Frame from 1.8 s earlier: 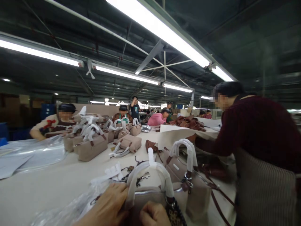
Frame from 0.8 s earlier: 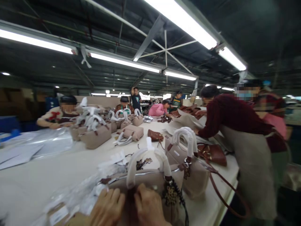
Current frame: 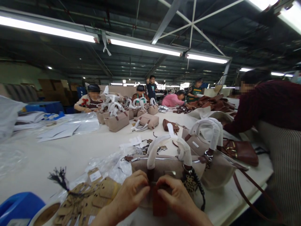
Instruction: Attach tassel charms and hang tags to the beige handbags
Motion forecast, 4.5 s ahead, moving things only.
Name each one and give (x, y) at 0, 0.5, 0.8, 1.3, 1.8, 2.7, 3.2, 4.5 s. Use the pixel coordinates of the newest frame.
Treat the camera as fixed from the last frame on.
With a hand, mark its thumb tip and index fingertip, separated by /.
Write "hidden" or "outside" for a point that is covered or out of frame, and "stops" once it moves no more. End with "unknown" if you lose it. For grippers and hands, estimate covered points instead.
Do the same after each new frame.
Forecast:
brown kraft hang tag: (159, 203) (155, 198) (155, 195) (155, 189) stops
left hand: (149, 187)/(148, 193) (149, 184)/(149, 189) (152, 182)/(155, 187) (148, 177)/(151, 180) (150, 176)/(154, 180) (151, 177)/(152, 185) (151, 178)/(153, 185) (152, 179)/(155, 183)
right hand: (162, 193)/(156, 192) (160, 186)/(155, 185) (158, 185)/(153, 183) (158, 178)/(157, 177) (160, 175)/(159, 173) (158, 175)/(157, 176) (156, 175)/(154, 179) (156, 179)/(155, 177)

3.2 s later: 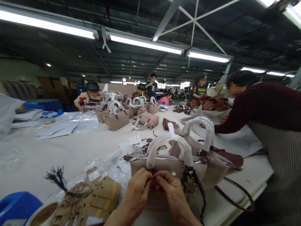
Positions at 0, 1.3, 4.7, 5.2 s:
brown kraft hang tag: (154, 188) (155, 188) (148, 196) (148, 196)
bunch of kraft hang tags with black strings: (88, 201) (88, 201) (74, 157) (65, 171)
left hand: (151, 178)/(153, 185) (151, 179)/(155, 184) (53, 143)/(57, 146) (70, 170)/(68, 166)

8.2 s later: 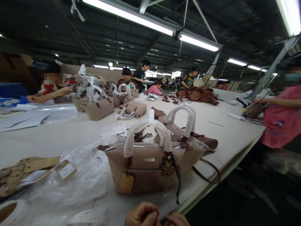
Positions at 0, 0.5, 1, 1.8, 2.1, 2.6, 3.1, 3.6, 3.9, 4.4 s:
leopard-print charm with black tassel cord: (168, 166) (168, 166) (169, 168) (171, 173) (170, 176) (169, 174) (169, 174) (167, 173) stops

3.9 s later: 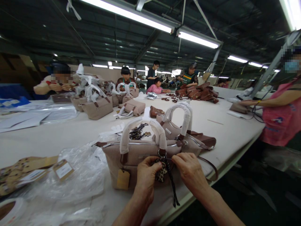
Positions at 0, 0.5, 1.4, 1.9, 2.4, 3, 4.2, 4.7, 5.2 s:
left hand: (162, 164)/(160, 160) (162, 162)/(160, 159) (163, 162)/(161, 158) (163, 163)/(162, 159) (163, 164)/(162, 160) (163, 164)/(162, 159) (161, 157)/(163, 160) (148, 149)/(149, 154) (155, 155)/(156, 156)
right hand: (174, 159)/(172, 161) (174, 158)/(171, 161) (175, 155)/(171, 159) (174, 157)/(171, 159) (174, 159)/(171, 162) (174, 159)/(171, 162) (170, 163)/(166, 161) (183, 173)/(176, 169) (169, 161)/(166, 163)

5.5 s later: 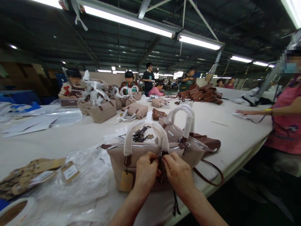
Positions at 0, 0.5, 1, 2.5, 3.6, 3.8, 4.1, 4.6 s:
leopard-print charm with black tassel cord: (161, 172) (163, 175) (168, 174) (174, 177) (172, 176) (170, 178) (170, 178) (169, 180)
left hand: (157, 162)/(160, 161) (157, 164)/(164, 163) (164, 163)/(165, 159) unknown
right hand: (165, 159)/(163, 163) (166, 159)/(164, 162) (167, 157)/(165, 161) (184, 155)/(179, 156) (173, 165)/(170, 171) (175, 163)/(171, 169) (175, 162)/(172, 167) (169, 166)/(170, 173)

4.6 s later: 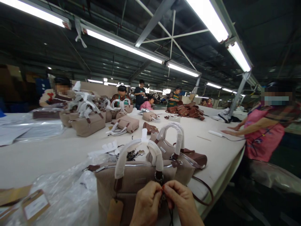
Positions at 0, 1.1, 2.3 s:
leopard-print charm with black tassel cord: (164, 202) (161, 202) (159, 207)
right hand: (164, 186)/(164, 194) (161, 189)/(163, 198) (161, 192)/(160, 196)

